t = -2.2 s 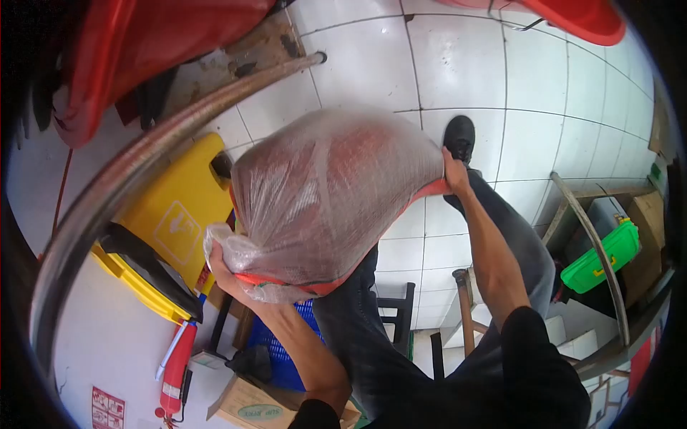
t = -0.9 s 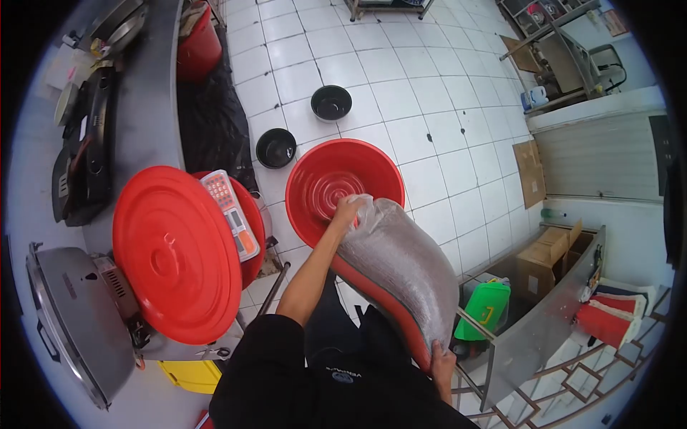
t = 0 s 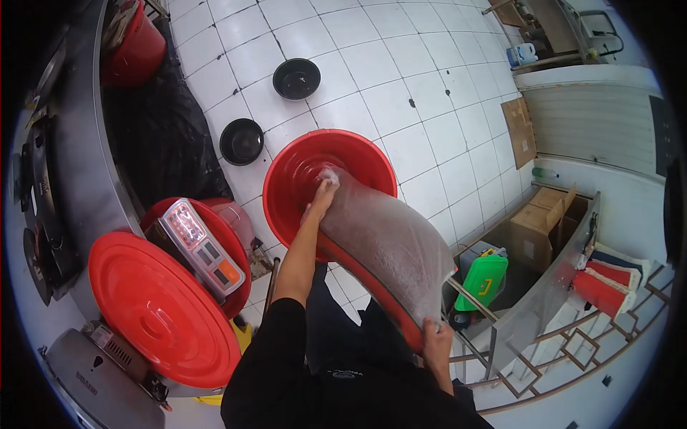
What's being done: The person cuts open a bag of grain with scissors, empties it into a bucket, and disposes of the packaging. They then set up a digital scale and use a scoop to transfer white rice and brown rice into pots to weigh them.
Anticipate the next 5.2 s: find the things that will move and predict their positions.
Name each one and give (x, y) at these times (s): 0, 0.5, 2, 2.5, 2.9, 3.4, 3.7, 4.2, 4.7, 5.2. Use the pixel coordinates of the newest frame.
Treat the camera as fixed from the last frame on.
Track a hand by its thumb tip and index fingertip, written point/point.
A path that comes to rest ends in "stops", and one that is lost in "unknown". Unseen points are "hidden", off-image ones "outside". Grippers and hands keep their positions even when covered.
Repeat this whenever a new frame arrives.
clear plastic grain bag with red stripe: (384, 252) (399, 273) (347, 237) (358, 293) (380, 296) (437, 308) (469, 300) (415, 296) (396, 279) (404, 301)
left hand: (338, 186)/(336, 183) (340, 248)/(343, 246) (265, 215)/(221, 194) (210, 274)/(199, 252) (235, 303)/(231, 283) (328, 364)/(296, 360) (469, 345)/(469, 342) (409, 334)/(400, 326) (405, 303)/(378, 293) (403, 328)/(397, 308)
right hand: (426, 318)/(422, 331) (441, 319)/(431, 328) (441, 245)/(442, 242) (487, 281)/(481, 268) (489, 291)/(488, 283) (513, 285)/(509, 274) (510, 281)/(497, 262) (446, 259)/(431, 259) (408, 280)/(382, 282) (387, 277)/(366, 282)

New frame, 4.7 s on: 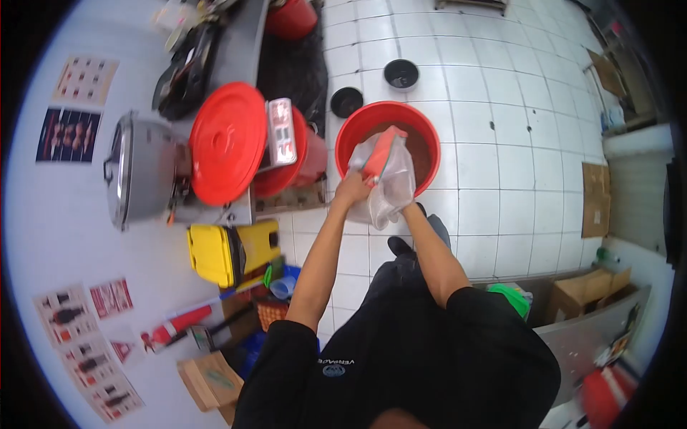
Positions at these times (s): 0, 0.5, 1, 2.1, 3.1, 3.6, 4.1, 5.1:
clear plastic grain bag with red stripe: (382, 177) (376, 187) (303, 235) (217, 265) (212, 258) (210, 255) hidden hidden
left hand: (379, 199)/(367, 188) (358, 190)/(361, 169) (290, 225)/(290, 221) (208, 280)/(216, 275) (220, 281)/(222, 282) (251, 301)/(255, 305) (291, 303)/(291, 302) (417, 169)/(417, 178)
right hand: (383, 166)/(369, 170) (372, 161)/(360, 169) (283, 215)/(290, 222) (218, 259)/(221, 258) (221, 258)/(220, 255) (255, 264)/(259, 262) (390, 282)/(392, 277) (536, 146)/(536, 149)

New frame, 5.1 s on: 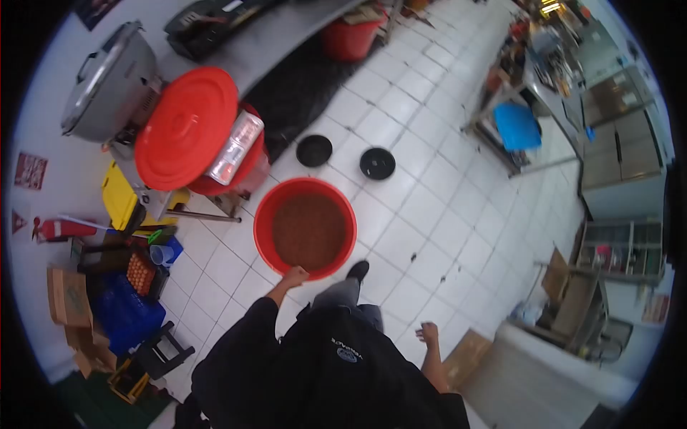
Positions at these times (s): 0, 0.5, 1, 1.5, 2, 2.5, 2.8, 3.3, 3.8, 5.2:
digital scale: (234, 148) (234, 148) (234, 148) (248, 138) (265, 126) (363, 103) (384, 106) (388, 121) (380, 116) (380, 116)
red bucket lid: (238, 172) (238, 172) (238, 172) (238, 172) (238, 172) (238, 172) (238, 172) (238, 172) (238, 172) (221, 156)
left hand: (309, 274)/(305, 280) (321, 235)/(322, 239) (216, 173)/(211, 176) (215, 180)/(215, 182) (241, 173)/(241, 175) (358, 119)/(348, 125) (375, 110)/(371, 113) (379, 124)/(377, 127) (351, 134)/(343, 131) (275, 88)/(266, 88)
right hand: (421, 320)/(421, 321) (440, 193)/(443, 197) (265, 117)/(266, 112) (256, 120)/(257, 119) (269, 100)/(269, 105) (396, 97)/(396, 101) (416, 102)/(416, 105) (419, 129)/(417, 130) (394, 147)/(394, 146) (386, 148)/(386, 149)

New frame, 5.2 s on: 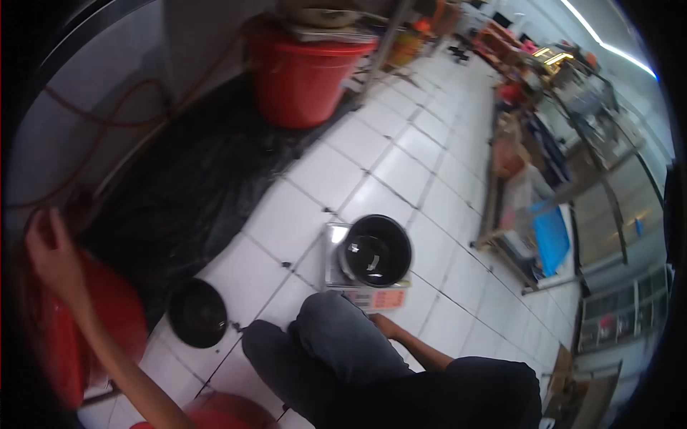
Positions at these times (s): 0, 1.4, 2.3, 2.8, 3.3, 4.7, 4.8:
red bucket lid: (56, 316) (35, 292) (35, 292) (38, 300) (36, 300) hidden hidden
translucent plastic scoop bowl: hidden hidden (84, 303) (89, 316) (93, 328) (30, 276) (28, 271)
right hand: (365, 325)/(363, 321) (56, 307)/(56, 304) (67, 305)/(59, 307) (71, 314)/(58, 319) (95, 331)/(94, 339) (24, 261)/(39, 259) unknown

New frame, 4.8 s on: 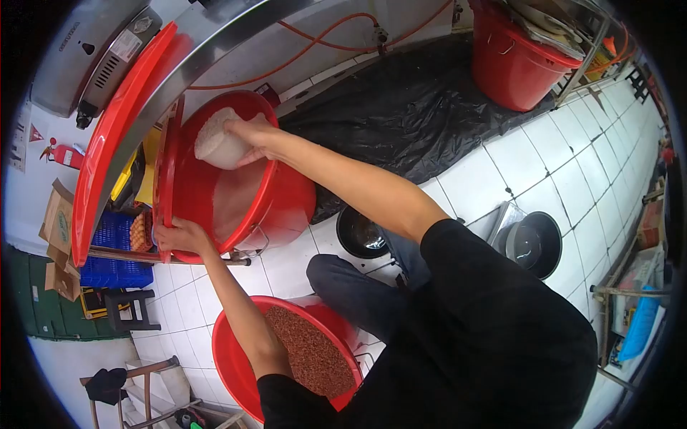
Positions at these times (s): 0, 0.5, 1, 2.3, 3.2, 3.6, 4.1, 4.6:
red bucket lid: (166, 178) (175, 175) (179, 157) (172, 167) (164, 189) (166, 187) (169, 181) (174, 167)
translucent plastic scoop bowl: (222, 139) (326, 99) (554, 207) (554, 179) (239, 223) (237, 179) (226, 136) (397, 104)
right hand: (224, 126)/(239, 127) (353, 93)/(344, 102) (565, 225)/(563, 210) (569, 193)/(561, 189) (242, 231)/(241, 228) (232, 165)/(240, 167) (227, 122)/(227, 127) (433, 108)/(412, 108)

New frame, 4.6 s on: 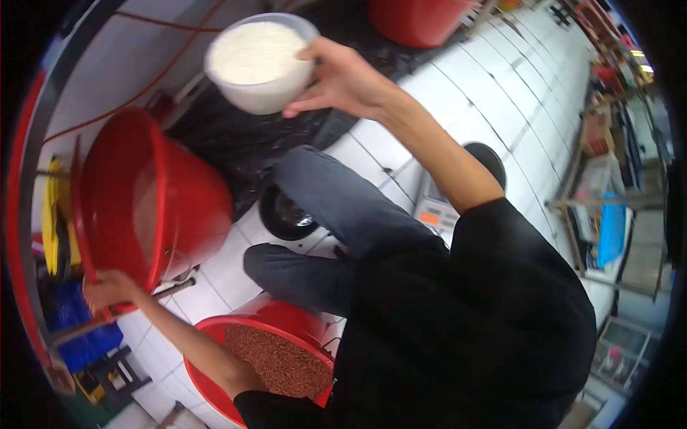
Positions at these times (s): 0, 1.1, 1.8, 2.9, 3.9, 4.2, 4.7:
translucent plastic scoop bowl: (262, 63) (515, 198) (516, 180) (520, 190) (142, 173) (111, 193) (120, 170)
right hand: (304, 52)/(286, 63) (525, 199)/(527, 210) (526, 187)/(528, 192) (528, 194)/(533, 205) (156, 161)/(176, 150) (122, 222)/(114, 174) (139, 178)/(109, 161)

